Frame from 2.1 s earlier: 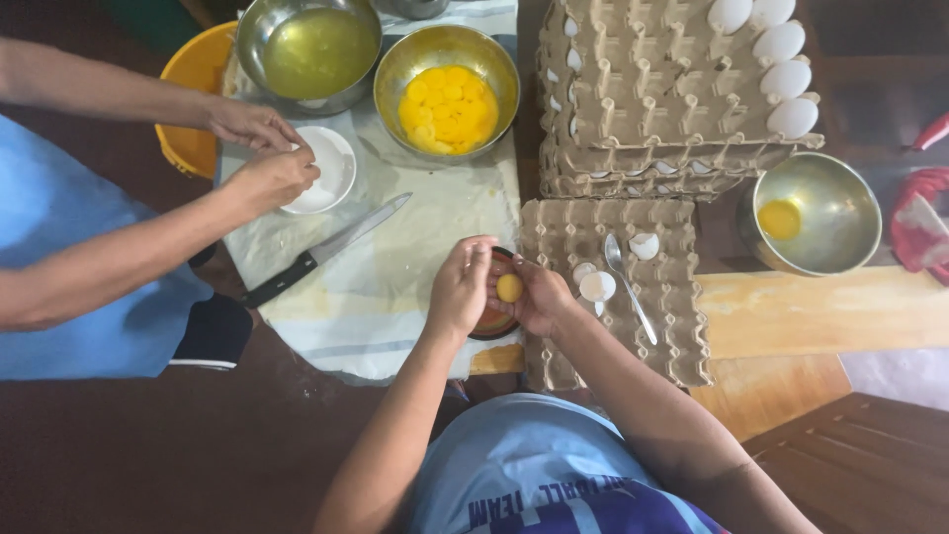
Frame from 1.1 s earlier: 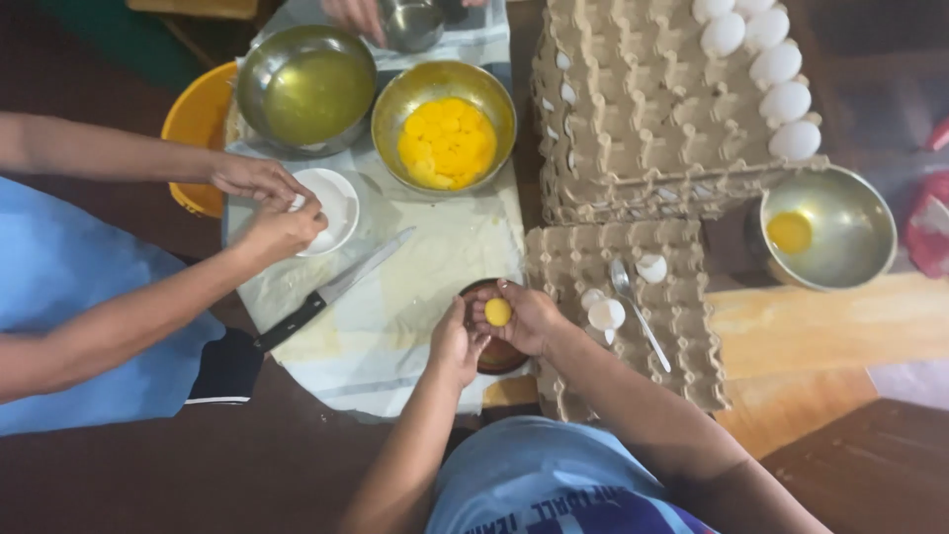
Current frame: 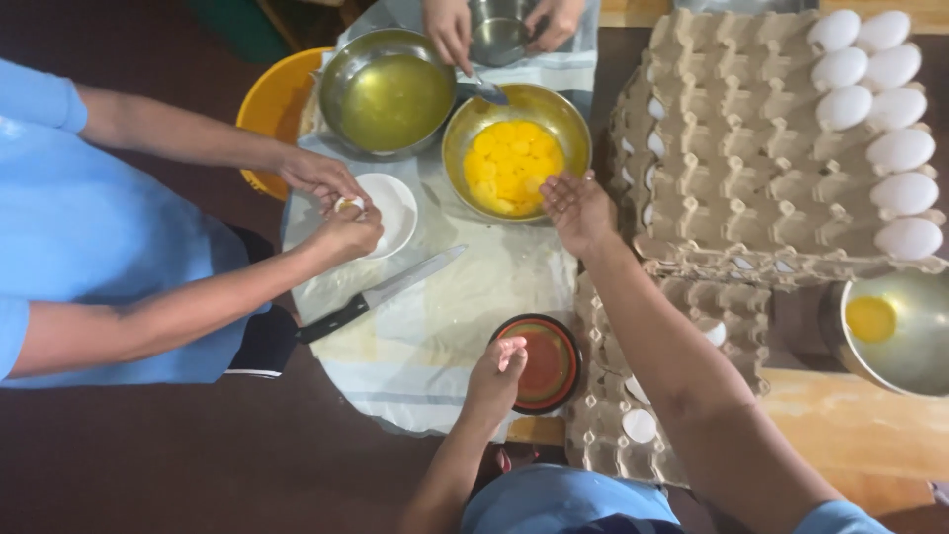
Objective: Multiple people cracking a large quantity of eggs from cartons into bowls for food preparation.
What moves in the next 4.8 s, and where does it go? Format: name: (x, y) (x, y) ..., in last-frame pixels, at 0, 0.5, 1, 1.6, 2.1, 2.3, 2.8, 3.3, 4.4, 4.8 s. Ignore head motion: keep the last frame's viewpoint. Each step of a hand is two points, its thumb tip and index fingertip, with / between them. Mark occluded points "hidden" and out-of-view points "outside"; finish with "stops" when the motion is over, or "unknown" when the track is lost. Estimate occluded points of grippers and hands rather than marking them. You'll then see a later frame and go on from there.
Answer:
small orange striped bowl with black rim: (534, 363) (534, 363) (534, 363) (534, 363) (522, 353) (521, 338) (531, 310) (499, 243) (526, 310) (537, 326)
metal spoon: (684, 370) (684, 370) (684, 370) (684, 370) (684, 370) (684, 370) (684, 370) (684, 370) (679, 370) (714, 365)
left hand: (523, 346)/(524, 338) (529, 348)/(525, 325) (523, 380)/(536, 341) (493, 370)/(464, 332) (500, 380)/(497, 362) (497, 364)/(489, 346) (503, 341)/(489, 320) (464, 273)/(460, 259) (495, 332)/(486, 313) (501, 350)/(497, 328)
right hand: (592, 170)/(562, 175) (610, 295)/(593, 304) (545, 404)/(547, 364) (552, 413)/(552, 374) (580, 404)/(585, 359) (607, 405)/(607, 367) (665, 407)/(663, 382) (644, 406)/(648, 384) (695, 409)/(708, 393) (721, 400)/(724, 392)

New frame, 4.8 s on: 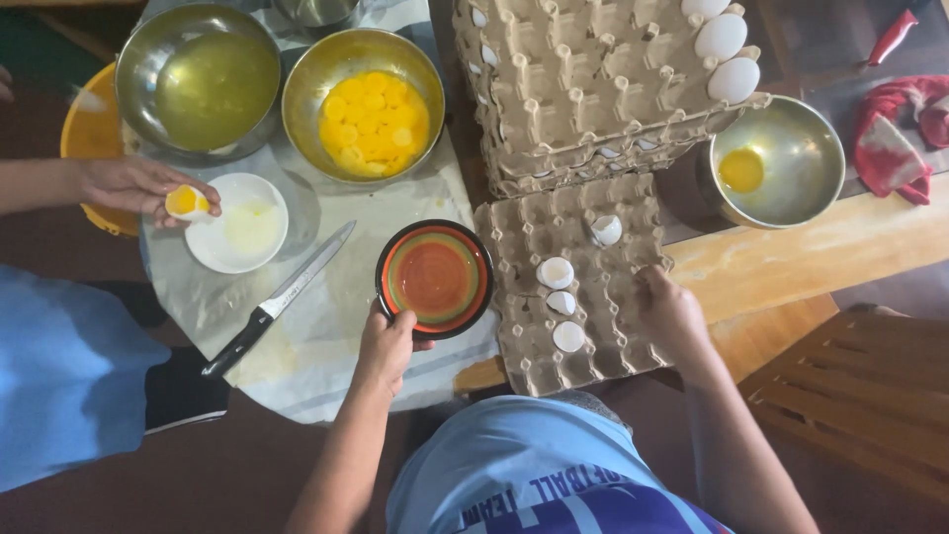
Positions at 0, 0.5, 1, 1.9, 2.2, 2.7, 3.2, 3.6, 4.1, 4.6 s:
small orange striped bowl with black rim: (434, 279) (452, 290) (472, 295) (476, 296) (474, 298) (474, 300) (470, 299) (467, 295) (459, 288) (450, 281)
metal spoon: (620, 260) (531, 301) (526, 295) (517, 308) (514, 314) (513, 325) (510, 330) (510, 327) stops
left hand: (407, 314)/(401, 294) (424, 319)/(418, 303) (439, 325)/(435, 310) (442, 324)/(438, 310) (438, 326)/(433, 311) (442, 327)/(434, 312) (440, 327)/(433, 313) (439, 325)/(432, 310) (429, 322)/(426, 305) (422, 313)/(416, 299)
right hand: (632, 289)/(634, 281) (569, 312)/(569, 304) (548, 304)/(552, 297) (545, 313)/(539, 307) (544, 318)/(539, 310) (546, 328)/(542, 320) (548, 337)/(546, 327) (551, 337)/(551, 327) (547, 335)/(548, 324) (544, 331)/(549, 322)

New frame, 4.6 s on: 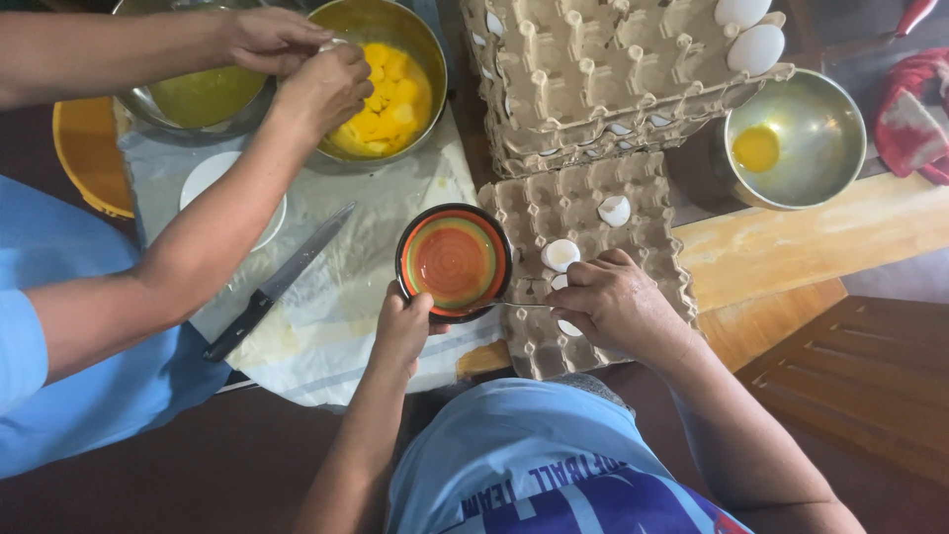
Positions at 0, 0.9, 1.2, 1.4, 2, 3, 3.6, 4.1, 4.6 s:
small orange striped bowl with black rim: (454, 263) (412, 247) (410, 240) (408, 237) (387, 204) (130, 52) (92, 1) outside outside
metal spoon: (512, 304) (512, 300) (513, 292) (512, 289) (512, 293) (489, 293) (474, 288) (471, 285) (481, 292)
left hand: (425, 296)/(419, 281) (392, 283)/(383, 271) (393, 278)/(382, 264) (391, 275)/(379, 260) (367, 247)/(358, 226) (127, 113)/(113, 93) (68, 48)/(40, 18) (77, 35)/outside (58, 32)/(58, 30)
right hand: (550, 315)/(554, 305) (547, 314)/(553, 313) (544, 308)/(542, 305) (541, 308)/(537, 303) (538, 320)/(538, 315) (516, 311)/(510, 300) (497, 304)/(494, 297) (496, 302)/(493, 296) (508, 313)/(504, 307)

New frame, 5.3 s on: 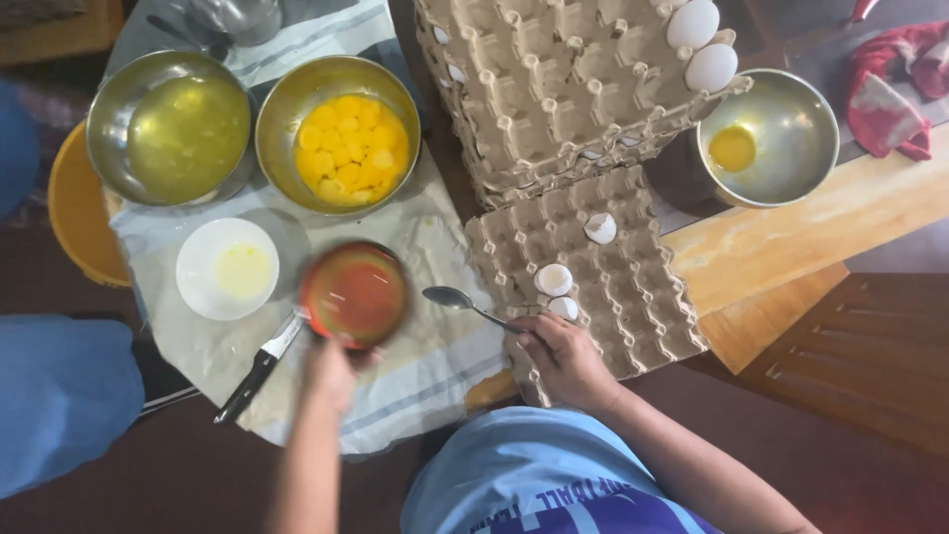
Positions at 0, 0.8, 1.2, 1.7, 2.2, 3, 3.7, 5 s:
small orange striped bowl with black rim: (356, 294) (433, 334) stops
metal spoon: (482, 313) (505, 352) (516, 344) (613, 296) (617, 304) (587, 308) (500, 365) (533, 334)
white egg: (710, 67) (710, 67) (710, 67) (710, 67) (597, 175) (461, 306) (446, 337) (446, 333)
left hand: (348, 336)/(351, 330) (392, 354)/(364, 350) (436, 339)/(420, 309) (648, 127)/(672, 84) (671, 73)/(698, 70) (482, 312)/(456, 292) (473, 345)/(434, 322) (444, 336)/(444, 324)
right hand: (520, 335)/(511, 324) (537, 367)/(521, 355) (545, 361)/(530, 350) (636, 329)/(624, 316) (633, 341)/(619, 328) (610, 336)/(602, 322) (544, 388)/(529, 369) (556, 357)/(549, 348)

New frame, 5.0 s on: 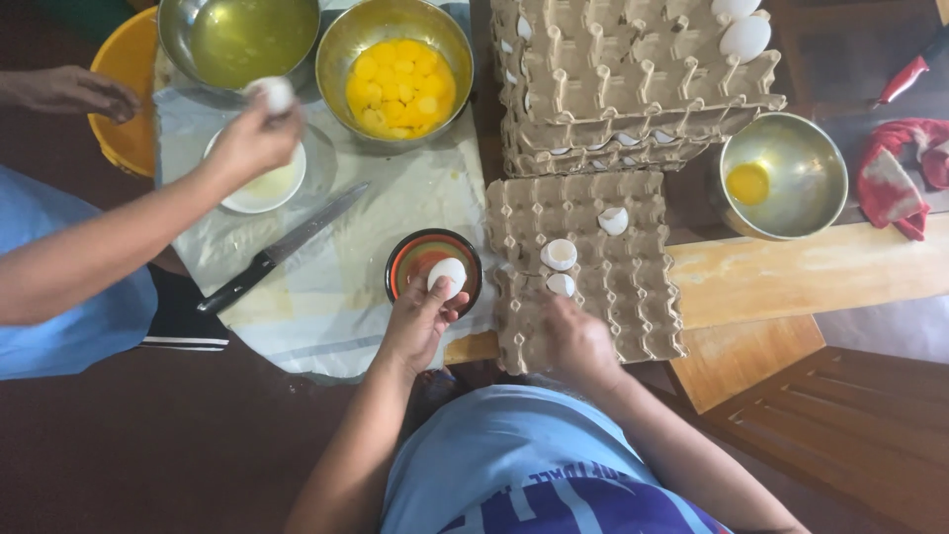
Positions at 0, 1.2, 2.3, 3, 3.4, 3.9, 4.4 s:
metal spoon: (531, 291) (576, 248) stops
white egg: (446, 277) (435, 273) (439, 270) (434, 271) (433, 274) (427, 275) (420, 268)
empty eggshell half: hidden hidden hidden hidden (450, 254) (473, 251) (532, 281)
left hand: (446, 274)/(446, 268) (436, 277)/(437, 256) (437, 277)/(446, 256) (437, 282)/(442, 251) (426, 285)/(435, 255) (419, 281)/(432, 255) (411, 275)/(426, 247)
right hand: (544, 322)/(540, 312) (438, 290)/(441, 265) (446, 281)/(450, 271) (451, 265)/(442, 246) (459, 255)/(439, 235) (484, 255)/(463, 230) (543, 288)/(518, 262)

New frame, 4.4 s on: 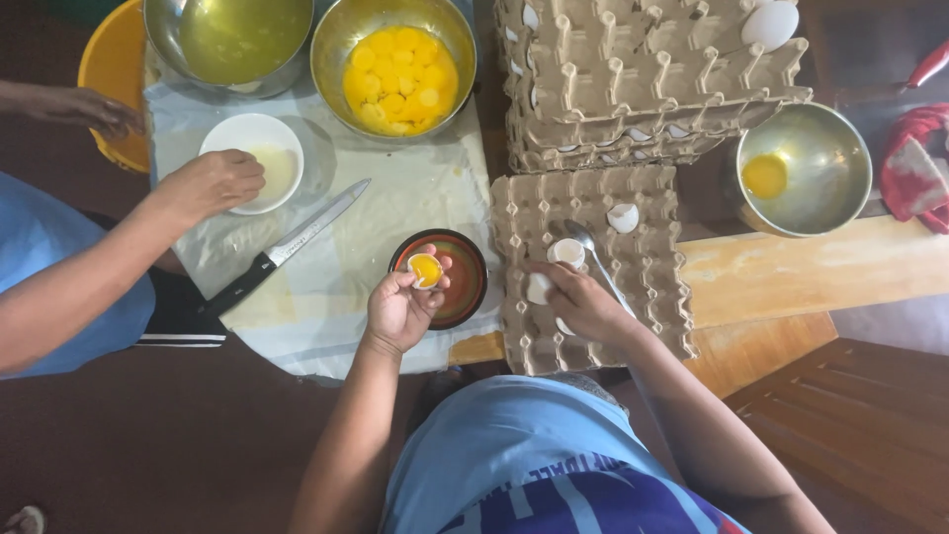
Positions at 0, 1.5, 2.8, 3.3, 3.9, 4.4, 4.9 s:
white egg: (424, 270) (420, 278) (425, 277) (435, 276) (444, 279) stops
empty eggshell half: (540, 288) (489, 281) hidden (566, 287) stops
left hand: (415, 277)/(430, 248) (415, 284)/(422, 260) (418, 284)/(429, 254) (429, 281)/(436, 253) (402, 265)/(425, 250) (409, 258)/(424, 251) (406, 254)/(432, 256)
right hand: (551, 291)/(525, 264) (487, 258)/(490, 261) (569, 278)/(572, 280) (432, 312)/(435, 252) (441, 304)/(441, 260) (440, 305)/(438, 262) (447, 304)/(433, 263)

